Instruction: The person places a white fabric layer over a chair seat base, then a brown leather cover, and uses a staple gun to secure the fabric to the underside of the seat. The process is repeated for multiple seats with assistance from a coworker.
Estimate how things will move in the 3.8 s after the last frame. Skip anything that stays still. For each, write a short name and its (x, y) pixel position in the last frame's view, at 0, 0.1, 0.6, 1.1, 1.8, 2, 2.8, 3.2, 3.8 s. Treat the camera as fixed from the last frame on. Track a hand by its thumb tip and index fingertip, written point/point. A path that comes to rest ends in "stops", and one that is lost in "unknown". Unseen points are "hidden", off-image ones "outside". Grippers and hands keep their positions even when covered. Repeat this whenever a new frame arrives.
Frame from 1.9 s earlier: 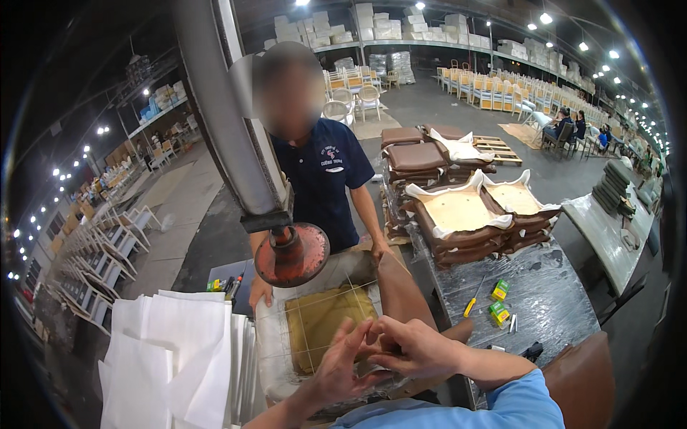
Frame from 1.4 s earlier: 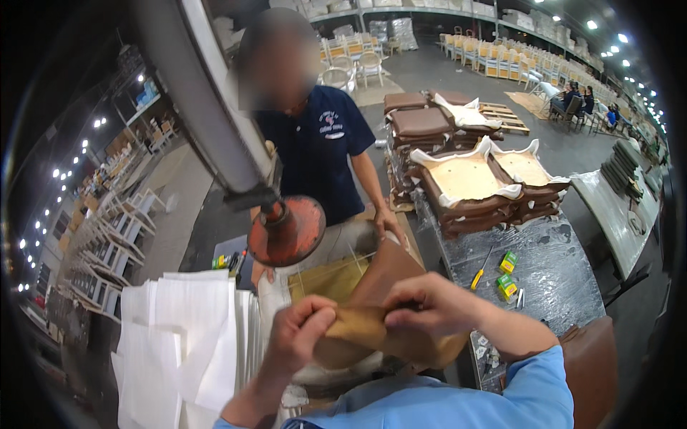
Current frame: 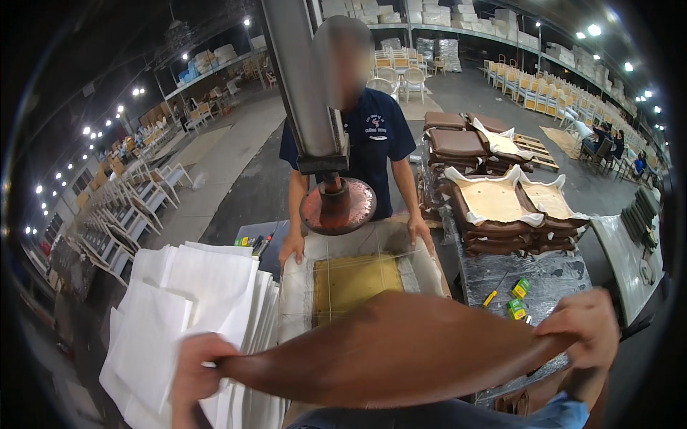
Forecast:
brown leather cover with tan backing: (395, 352) (399, 406) (364, 315) (362, 284) (352, 292) (346, 297) (336, 305) (325, 310) (268, 303)
plywood seat base with white padding: (150, 338) (150, 338) (150, 338) (150, 338) (150, 338) (150, 338) (150, 338) (150, 338) (124, 341)
left hand: (223, 364)/(235, 357) (150, 360)/(154, 344) (262, 271)/(253, 272) (274, 215)/(272, 203) (273, 350)/(275, 353) (271, 348)/(272, 354) (274, 349)/(278, 354) (267, 356)/(268, 358) (174, 356)/(180, 356)
right hand: (556, 342)/(541, 332) (584, 311)/(575, 296) (412, 239)/(410, 232) (398, 198)/(397, 192) (452, 308)/(452, 313) (450, 307)/(449, 313) (447, 308)/(445, 314) (449, 293)/(453, 283) (325, 357)/(321, 345)

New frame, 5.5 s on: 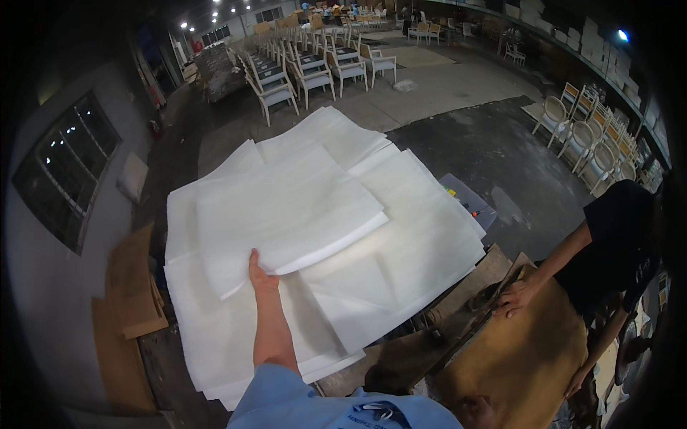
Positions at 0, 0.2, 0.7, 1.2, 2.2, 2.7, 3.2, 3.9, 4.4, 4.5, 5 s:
plywood seat base with white padding: (284, 214) (277, 201) (311, 253) (297, 193) (408, 223) (415, 137) (406, 259) (454, 285) (512, 321) (523, 331) (545, 363)
left hand: (257, 245)/(261, 242) (245, 227)/(245, 223) (295, 297)/(277, 286) (319, 309)/(313, 287) (310, 315)/(299, 275) (277, 298)/(291, 265) (291, 303)/(302, 291) (326, 288)/(332, 276) (406, 283)/(406, 270) (423, 292)/(423, 278) (468, 329)/(465, 314)
right hand: (464, 406)/(469, 398) (465, 393)/(467, 388) (334, 326)/(311, 283) (348, 189)/(331, 170) (459, 118)/(438, 77) unknown

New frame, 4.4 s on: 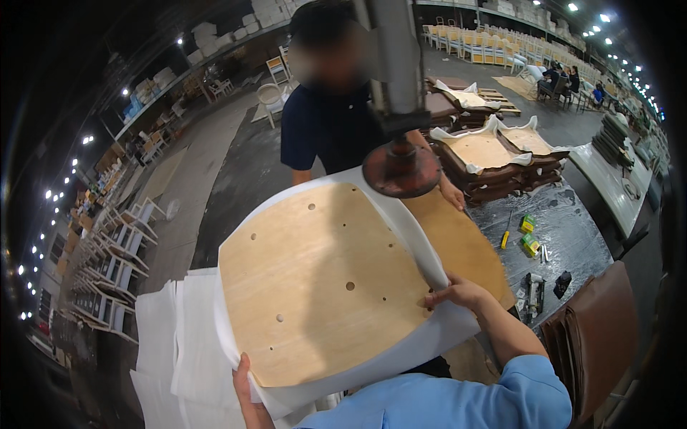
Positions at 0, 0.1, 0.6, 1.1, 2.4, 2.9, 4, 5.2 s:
plywood seat base with white padding: (322, 285) (337, 279) (390, 260) (397, 253) (402, 256) (404, 263) stops
left hand: (244, 355)/(246, 345) (254, 348)/(254, 338) (302, 330)/(300, 320) (313, 318)/(309, 309) (341, 315)/(349, 311) (351, 319)/(338, 317) (355, 335)/(346, 335) (334, 351)/(341, 344)
right hand: (425, 300)/(422, 277) (437, 297)/(432, 272) (482, 277)/(469, 256) (487, 270)/(476, 252) (486, 267)/(482, 257) (484, 269)/(480, 261) (485, 274)/(485, 261) (496, 268)/(494, 265)

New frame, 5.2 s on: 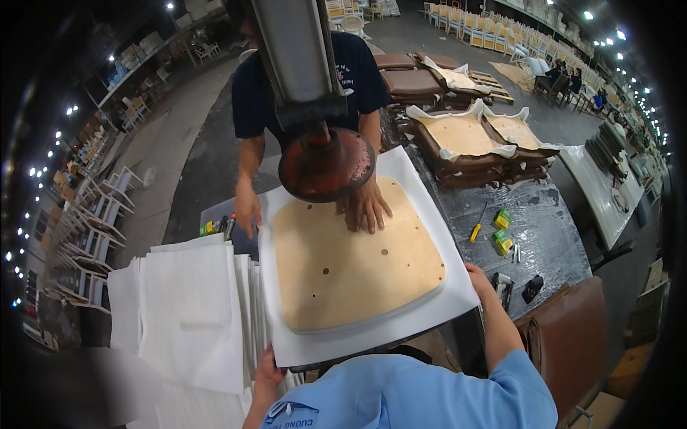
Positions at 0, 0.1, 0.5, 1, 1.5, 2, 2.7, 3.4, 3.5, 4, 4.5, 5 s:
left hand: (276, 340)/(284, 333) (290, 348)/(298, 340) (291, 344)/(307, 344) (263, 295)/(266, 297) (267, 292)/(275, 297) (269, 295)/(272, 302) (266, 293)/(274, 294) (268, 290)/(275, 291) (264, 290)/(268, 294) (275, 292)/(280, 296) (276, 294)/(282, 297) (310, 290)/(307, 297)
right hand: (454, 269)/(453, 265) (455, 276)/(452, 274) (459, 290)/(453, 290) (441, 242)/(438, 247) (430, 240)/(433, 240) (432, 240)/(436, 239) (432, 240)/(439, 239) (443, 238)/(444, 245) (441, 238)/(437, 246) (429, 246)/(437, 253) (424, 247)/(439, 253) (405, 252)/(410, 247)

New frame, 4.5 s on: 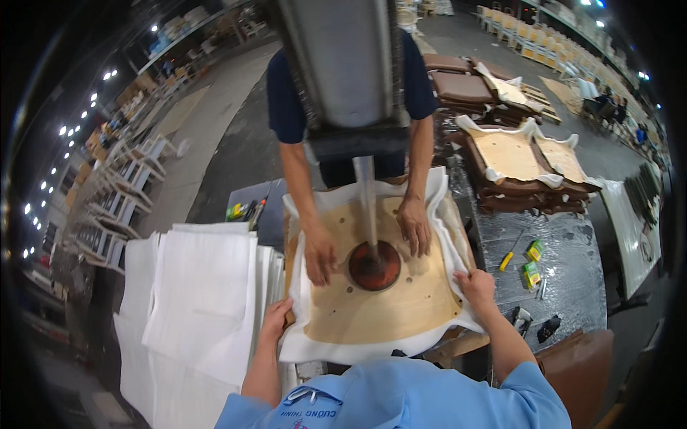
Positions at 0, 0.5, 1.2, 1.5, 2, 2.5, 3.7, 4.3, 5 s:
brown leather cover with tan backing: (456, 238) (456, 238) (456, 238) (456, 238) (347, 355) (331, 352) (350, 339) (328, 349) (352, 345)
left hand: (293, 296)/(299, 299) (329, 301)/(324, 306) (361, 325)/(354, 323) (341, 350)/(337, 357) (325, 348)/(337, 360) (301, 346)/(304, 349) (343, 332)/(360, 348) (334, 335)/(341, 356) (332, 333)/(345, 343)
right hand: (454, 272)/(467, 280) (434, 277)/(440, 271) (386, 296)/(396, 283) (463, 286)/(452, 282) (389, 352)/(379, 355) (375, 332)/(359, 352) (361, 329)/(354, 347) (359, 340)/(358, 355) (414, 336)/(403, 345)

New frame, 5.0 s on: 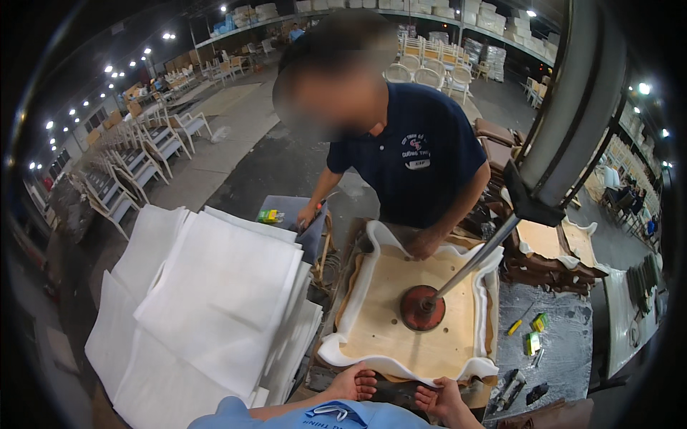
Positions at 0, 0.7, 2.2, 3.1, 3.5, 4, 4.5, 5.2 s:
brown leather cover with tan backing: (395, 378) (422, 375) (467, 376) (474, 371) (425, 384) (393, 383) (405, 377) (439, 384)
left hand: (362, 363)/(373, 375) (396, 369)/(400, 386) (403, 374)/(408, 387) (431, 362)/(439, 374) (403, 389)/(407, 394) (350, 377)/(361, 385) (366, 372)/(375, 391) (375, 377)/(390, 395)
right hand: (436, 379)/(422, 386) (418, 371)/(408, 387) (448, 367)/(440, 387) (434, 376)/(424, 391) (459, 369)/(451, 388) (416, 384)/(400, 399) (404, 377)/(397, 391) (457, 375)/(440, 390)

